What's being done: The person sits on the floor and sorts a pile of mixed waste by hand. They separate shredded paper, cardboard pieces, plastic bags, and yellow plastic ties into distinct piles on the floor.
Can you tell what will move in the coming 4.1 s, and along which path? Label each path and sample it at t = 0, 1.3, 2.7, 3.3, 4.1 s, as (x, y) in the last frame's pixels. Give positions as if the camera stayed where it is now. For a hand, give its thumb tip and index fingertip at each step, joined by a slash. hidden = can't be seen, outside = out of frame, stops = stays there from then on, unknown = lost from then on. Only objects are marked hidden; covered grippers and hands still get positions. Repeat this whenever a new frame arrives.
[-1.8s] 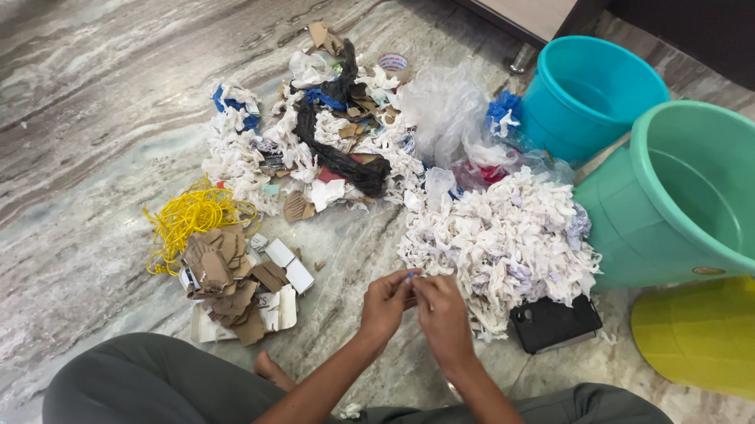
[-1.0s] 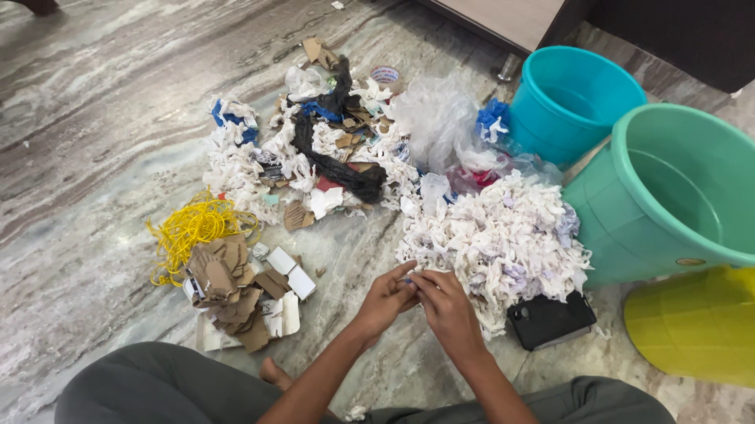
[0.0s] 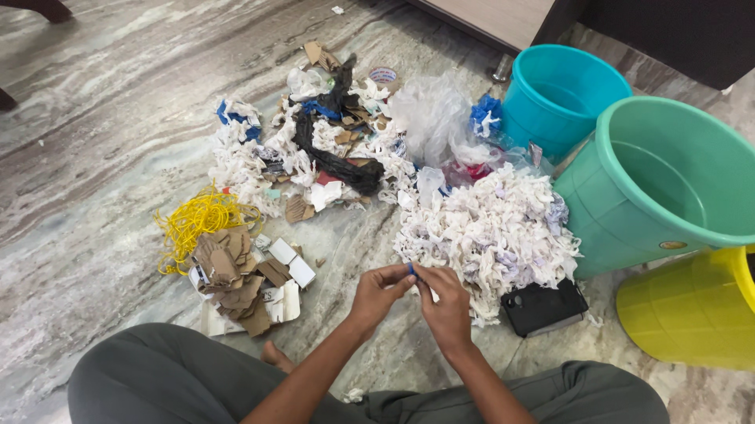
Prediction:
small blue wrapper: (410, 270) (486, 243) (528, 158) stops
folded white paper scrap: (328, 191) (328, 191) (328, 191) (307, 195) (371, 243)
left hand: (413, 279)/(416, 270) (366, 254)/(378, 240) (320, 223)/(321, 213) (295, 214)/(293, 203) (367, 250)/(369, 237)
right hand: (418, 280)/(415, 260) (474, 229)/(482, 229) (360, 248)/(360, 228) (316, 226)/(313, 202) (377, 248)/(384, 227)

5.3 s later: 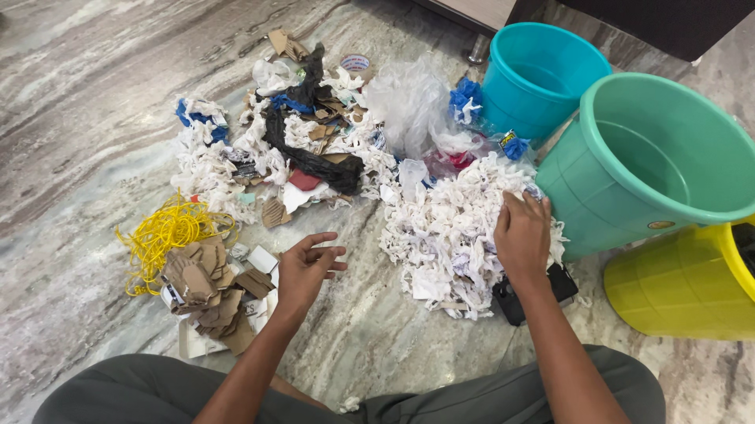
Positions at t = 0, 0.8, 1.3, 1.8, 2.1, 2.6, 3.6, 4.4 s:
clump of shredded white paper: (377, 174) (377, 174) (377, 174) (373, 178) (370, 178) (359, 197) (336, 227) (335, 248)
left hand: (332, 252)/(334, 237) (328, 248)/(332, 233) (320, 243)/(323, 231) (318, 240)/(321, 230) (316, 239)/(319, 229) stops
right hand: (505, 208)/(505, 194) (478, 193)/(490, 175) (357, 216)/(371, 190) (361, 201)/(369, 190) (349, 207)/(362, 191) (355, 191)/(364, 155) (326, 249)/(329, 233) (348, 209)/(355, 206)

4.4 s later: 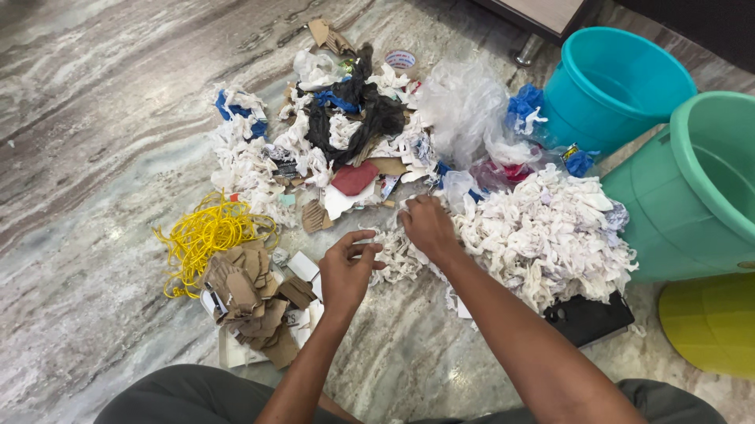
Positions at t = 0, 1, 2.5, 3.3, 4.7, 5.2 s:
clump of shredded white paper: (396, 256) (386, 284) (415, 308) (424, 283) (610, 231) (616, 233)
left hand: (372, 246)/(374, 234) (378, 315)/(378, 255) (399, 316)/(408, 289) (421, 288)/(421, 269) (439, 286)/(429, 258) (437, 287)/(430, 258)
right hand: (402, 212)/(407, 209) (391, 295)/(391, 265) (427, 316)/(421, 287) (424, 316)/(420, 274) (552, 229)/(593, 209) (541, 237)/(573, 232)

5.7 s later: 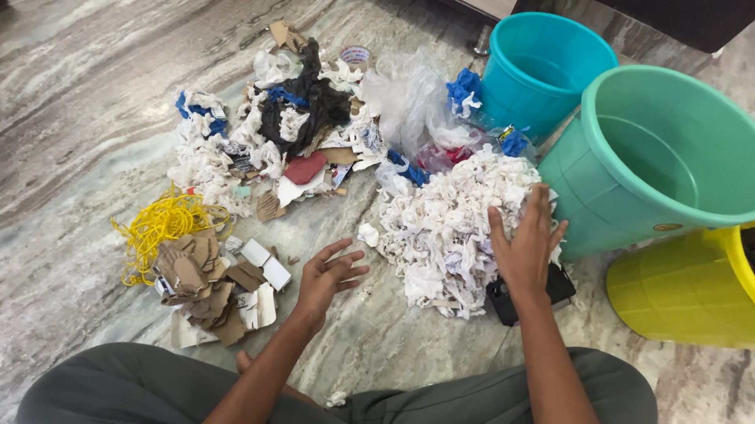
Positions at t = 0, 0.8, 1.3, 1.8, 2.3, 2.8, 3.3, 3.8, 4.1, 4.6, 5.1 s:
teal, orange and white card: (295, 190) (295, 190) (295, 190) (295, 190) (295, 190) (295, 190) (298, 193) (293, 199) (218, 245) (228, 249) (222, 243)
left hand: (348, 261)/(350, 241) (334, 266)/(340, 246) (331, 265)/(338, 250) (295, 262)/(296, 252) (271, 246)/(278, 246) (285, 226)/(275, 220) (288, 210)/(286, 205) (251, 182)/(249, 176) (186, 213)/(187, 198) (202, 222)/(194, 208) (204, 224)/(192, 207)
right hand: (491, 210)/(540, 186) (379, 262)/(376, 249) (365, 284)/(355, 276) (393, 256)/(389, 249) (386, 264)/(383, 255) (370, 280)/(367, 269) (363, 290)/(364, 286) (361, 291)/(364, 285) (361, 292)/(363, 286) (358, 292)/(360, 288) (356, 289)/(357, 285)

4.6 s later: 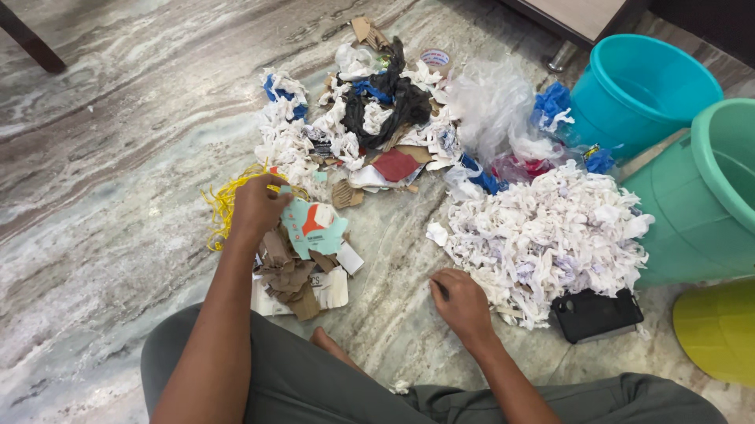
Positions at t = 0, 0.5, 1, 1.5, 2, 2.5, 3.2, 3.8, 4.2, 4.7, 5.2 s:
brown corrugated cardboard piece: (346, 194) (346, 194) (346, 194) (350, 197) (391, 232) (397, 245) (330, 250) stops
dark red cardboard piece: (395, 165) (395, 165) (395, 165) (395, 165) (395, 165) (395, 165) (395, 165) (395, 165) (395, 165) (387, 164) (395, 185)
left hand: (289, 198)/(282, 184) (290, 200)/(281, 182) (296, 185)/(292, 178) (292, 178)/(290, 172) (375, 236)/(390, 214) (396, 257)/(395, 240) (323, 266)/(331, 252) (333, 234)/(334, 221) (339, 223)/(341, 209) (342, 219)/(341, 207) (353, 206)/(351, 188)
right hand: (431, 283)/(432, 279) (431, 280)/(431, 276) (367, 236)/(360, 218) (366, 236)/(361, 216) (403, 272)/(395, 246) (417, 287)/(411, 261) (433, 280)/(429, 266) (426, 279)/(423, 263) (391, 248)/(397, 218) (381, 213)/(380, 188) (410, 199)/(413, 191)

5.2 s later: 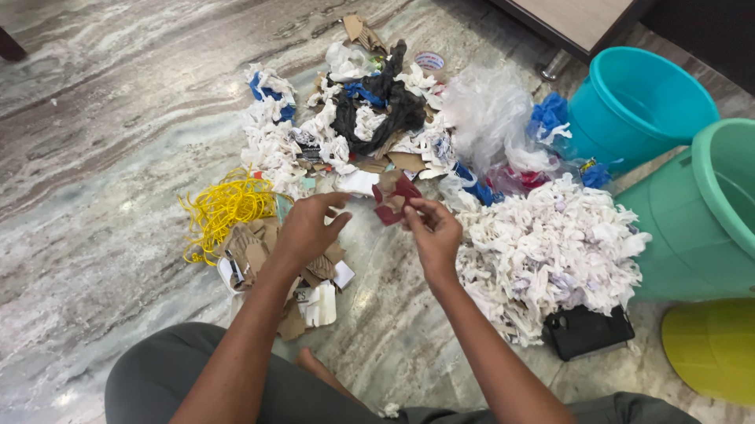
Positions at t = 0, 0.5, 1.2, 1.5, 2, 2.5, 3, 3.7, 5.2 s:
dark red cardboard piece: (395, 198) (397, 244) (322, 265) stops
brown and white cardboard strip: (357, 183) (357, 183) (357, 183) (357, 183) (357, 183) (370, 186) (339, 235) (290, 253) (296, 271)
left hand: (350, 217)/(348, 199) (383, 246)/(385, 227) (314, 246)/(317, 241) (314, 242)/(320, 230) (296, 207)/(302, 199) (274, 198)/(282, 190) (324, 202)/(327, 203) (281, 226)/(287, 213) (315, 206)/(315, 198)
right hand: (409, 211)/(411, 203) (425, 260)/(427, 255) (416, 283)/(415, 282) (411, 284)/(412, 282) (371, 253)/(381, 218) (373, 225)/(384, 199) (360, 258)/(356, 252) (421, 291)/(423, 278) (385, 262)/(392, 239)

